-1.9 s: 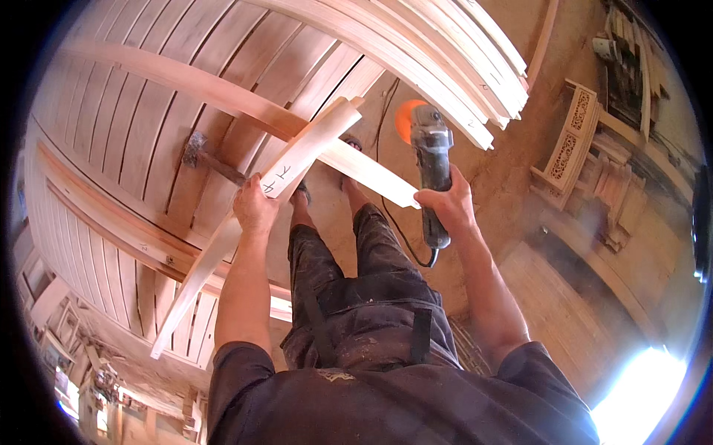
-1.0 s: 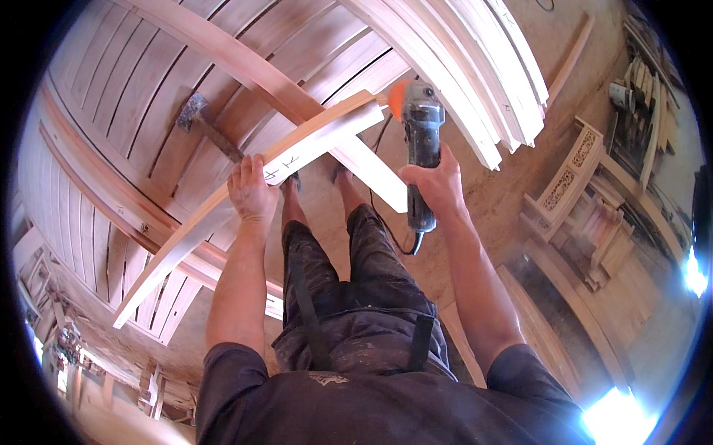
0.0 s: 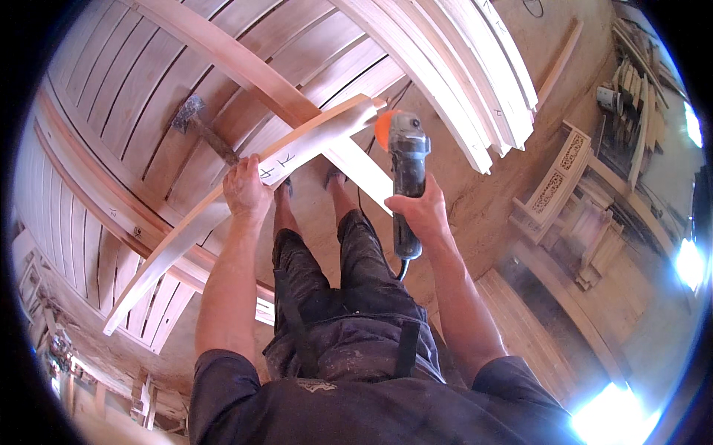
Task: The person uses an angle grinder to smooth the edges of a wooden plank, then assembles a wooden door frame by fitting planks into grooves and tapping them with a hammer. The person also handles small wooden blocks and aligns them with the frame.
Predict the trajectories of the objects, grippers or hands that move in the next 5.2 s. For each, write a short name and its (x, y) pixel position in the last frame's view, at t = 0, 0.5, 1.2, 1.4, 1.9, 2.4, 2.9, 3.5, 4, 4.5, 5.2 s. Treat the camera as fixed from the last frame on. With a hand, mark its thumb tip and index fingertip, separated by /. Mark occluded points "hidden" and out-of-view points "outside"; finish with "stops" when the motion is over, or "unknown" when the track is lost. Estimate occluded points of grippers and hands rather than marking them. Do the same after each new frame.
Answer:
angle grinder with orange disc: (408, 176) (424, 161) (420, 171) (434, 183) (437, 196) (424, 191) (418, 194) (431, 210) (418, 180) (419, 173) (427, 187)
curved wooden plank marked 4K: (241, 187) (241, 203) (243, 199) (244, 195) (254, 191) (242, 186) (241, 186) (242, 184) (238, 181) (238, 179) (235, 171)
left hand: (270, 174)/(257, 157) (269, 210)/(267, 186) (271, 211)/(268, 184) (270, 210)/(267, 178) (279, 203)/(279, 167) (270, 198)/(271, 162) (270, 200)/(271, 164) (271, 190)/(274, 146) (264, 182)/(269, 161) (265, 188)/(268, 156) (260, 178)/(261, 144)
right hand: (392, 200)/(409, 182) (410, 187)/(422, 168) (416, 202)/(426, 176) (429, 212)/(437, 188) (421, 219)/(433, 200) (409, 215)/(421, 196) (403, 218)/(417, 200) (413, 231)/(424, 213) (404, 206)/(417, 184) (411, 200)/(422, 176) (411, 210)/(424, 190)

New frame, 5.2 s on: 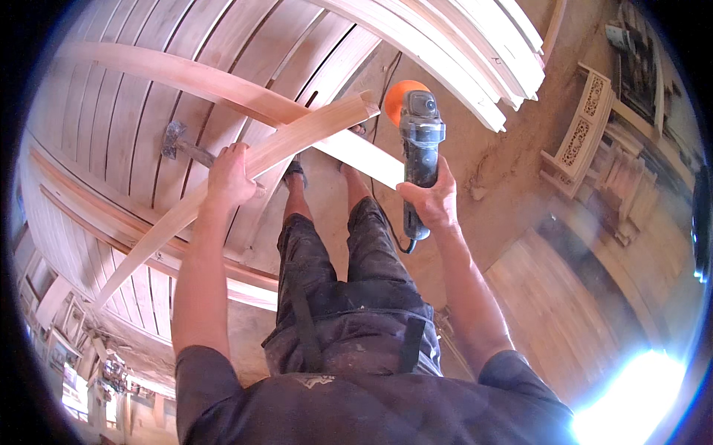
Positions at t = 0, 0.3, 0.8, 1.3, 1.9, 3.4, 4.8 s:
angle grinder with orange disc: (420, 156) (405, 161) (419, 154) (421, 127) (478, 239) (498, 295) (435, 305)
curved wooden plank marked 4K: (225, 180) (220, 177) (221, 175) (187, 186) (146, 239) (144, 269) hidden
left hand: (251, 182)/(245, 150) (246, 186)/(244, 151) (240, 167)/(237, 136) (247, 159)/(256, 129) (164, 225)/(164, 240) (170, 235)/(160, 228) unknown
right hand: (404, 184)/(420, 161) (393, 192)/(409, 166) (402, 185)/(415, 160) (409, 164)/(415, 134) (475, 232)/(469, 233) (494, 267)/(491, 265) (440, 300)/(438, 300)

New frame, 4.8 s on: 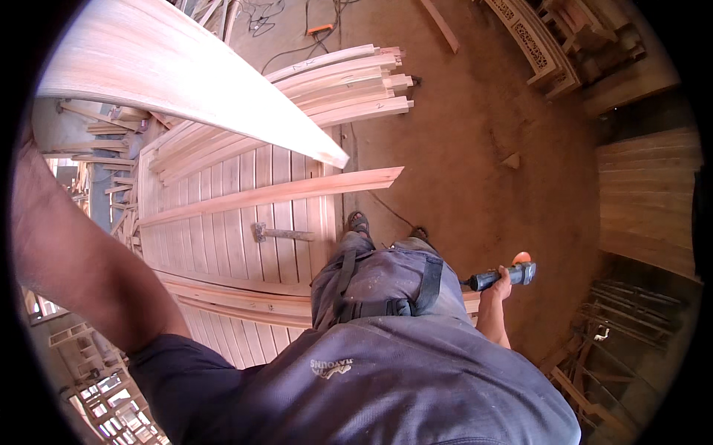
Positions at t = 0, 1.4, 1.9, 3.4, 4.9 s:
angle grinder with orange disc: (501, 275) (516, 270) (484, 235) (520, 213) (612, 63)
curved wooden plank marked 4K: (145, 61) (295, 153) (281, 158) (246, 182) (246, 182)
right hand: (501, 267)/(503, 269) (508, 254)/(511, 255) (478, 232)/(479, 237) (513, 212)/(515, 217) (619, 55)/(610, 49)

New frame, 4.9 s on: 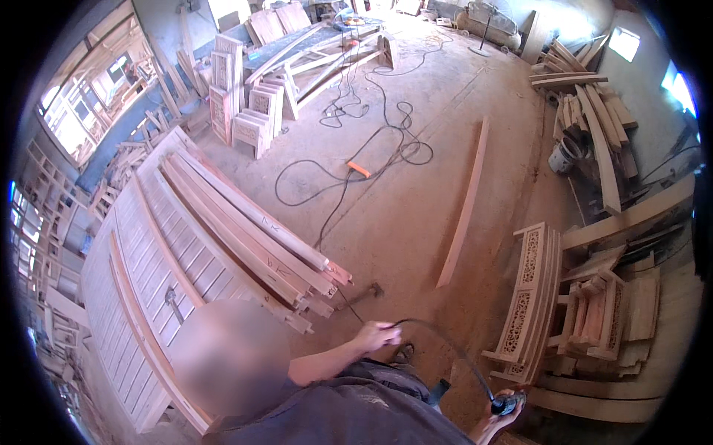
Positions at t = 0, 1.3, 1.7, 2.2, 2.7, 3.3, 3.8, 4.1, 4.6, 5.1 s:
angle grinder with orange disc: (506, 404) (506, 206) (465, 151) (390, 95) (335, 84) (271, 59) (268, 68) (266, 67) (276, 70) hidden
left hand: (398, 329)/(399, 334) (371, 221)/(367, 217) (375, 204)/(369, 201) (371, 283)/(363, 286) (249, 164)/(242, 170) (280, 153)/(277, 163) (236, 114)/(230, 124) (221, 108)/(217, 115) (201, 122)/(199, 128) (177, 142)/(171, 143)
right hand: (522, 402)/(524, 389) (509, 196)/(502, 201) (463, 141)/(456, 147) (393, 91)/(389, 98) (335, 81)/(336, 86) (268, 61)/(272, 57) (271, 69)/(267, 65) (270, 69)/(266, 67) (281, 69)/(274, 66) (233, 97)/(235, 96)

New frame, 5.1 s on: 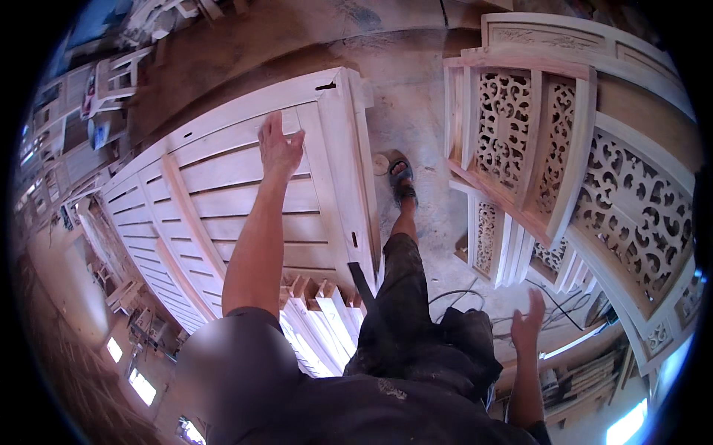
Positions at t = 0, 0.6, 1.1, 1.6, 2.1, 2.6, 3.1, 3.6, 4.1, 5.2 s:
left hand: (303, 132)/(277, 112) (279, 85)/(272, 80) (262, 87)/(258, 88) (260, 94)/(261, 91) (252, 100)/(255, 96) (242, 94)/(243, 93) (238, 93)/(239, 90) (240, 89)/(243, 87) (243, 85)/(247, 82) (262, 89)/(263, 86)
right hand: (518, 314)/(531, 290) (367, 139)/(373, 120) (342, 119)/(351, 103) (334, 112)/(348, 98) (338, 123)/(341, 91) (335, 144)/(338, 114) (336, 135)/(340, 104) (329, 117)/(337, 81) (331, 124)/(340, 102) (331, 138)/(354, 119)

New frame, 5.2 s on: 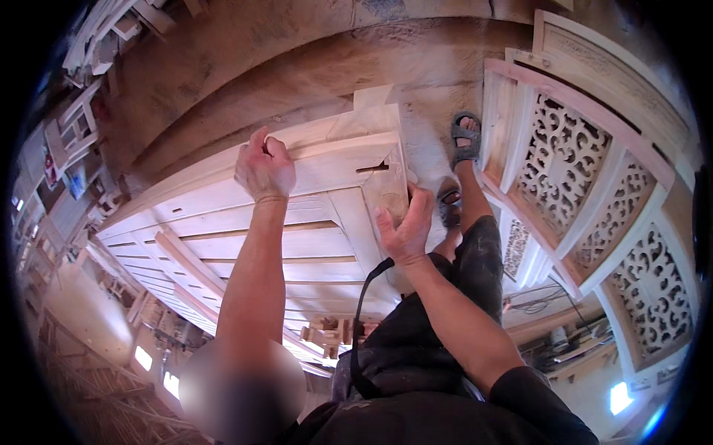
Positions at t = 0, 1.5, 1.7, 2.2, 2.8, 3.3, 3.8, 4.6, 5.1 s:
left hand: (267, 141)/(266, 131) (269, 152)/(268, 142) (270, 154)/(269, 144) (272, 155)/(272, 141) (278, 153)/(276, 139) (279, 144)/(277, 132) (277, 132)/(276, 125) (382, 212)/(355, 193) (379, 214)/(352, 197)
right hand: (380, 211)/(407, 184) (385, 179)/(411, 147) (385, 182)/(412, 149) (385, 186)/(416, 149) (390, 180)/(414, 149) (396, 172)/(413, 141) (398, 159)/(415, 130) (415, 123)/(410, 116) (397, 129)/(389, 119)

